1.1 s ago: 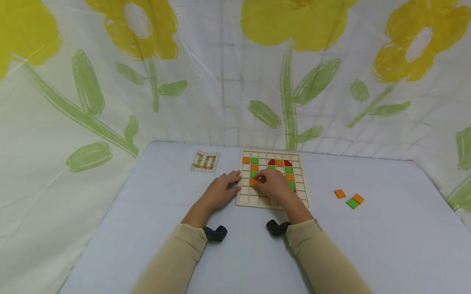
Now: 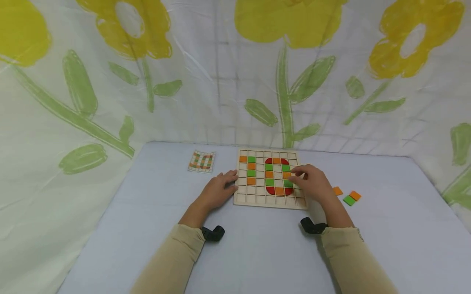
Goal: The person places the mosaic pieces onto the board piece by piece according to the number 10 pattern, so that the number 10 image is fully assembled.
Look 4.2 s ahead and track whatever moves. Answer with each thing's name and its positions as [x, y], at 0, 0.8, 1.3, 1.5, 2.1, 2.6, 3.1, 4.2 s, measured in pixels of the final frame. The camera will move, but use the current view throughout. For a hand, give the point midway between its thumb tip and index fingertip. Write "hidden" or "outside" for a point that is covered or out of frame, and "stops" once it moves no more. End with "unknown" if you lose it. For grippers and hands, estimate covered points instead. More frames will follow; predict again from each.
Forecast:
green square tile: [349, 200] [348, 200] [326, 192] [325, 192] [319, 190] [317, 188] [262, 188] [252, 189]
orange square tile: [337, 191] [337, 191] [326, 185] stops
orange square tile: [355, 195] [355, 196] hidden hidden hidden hidden [329, 196] [329, 196]
right hand: [287, 176] [342, 197] [325, 195] [324, 194] [319, 191] [316, 189] [260, 190] [264, 182]

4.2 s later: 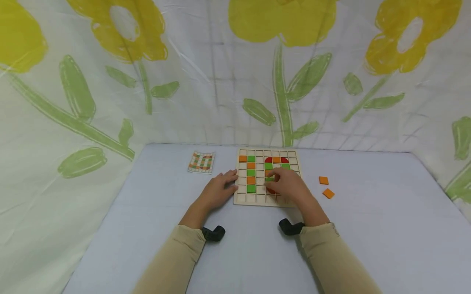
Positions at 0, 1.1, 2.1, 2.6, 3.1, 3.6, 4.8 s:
orange square tile: [323, 180] [316, 178] [276, 182] [261, 189] stops
right hand: [263, 181] [311, 176] [271, 182] [255, 190] [256, 191] [278, 177] [320, 192]

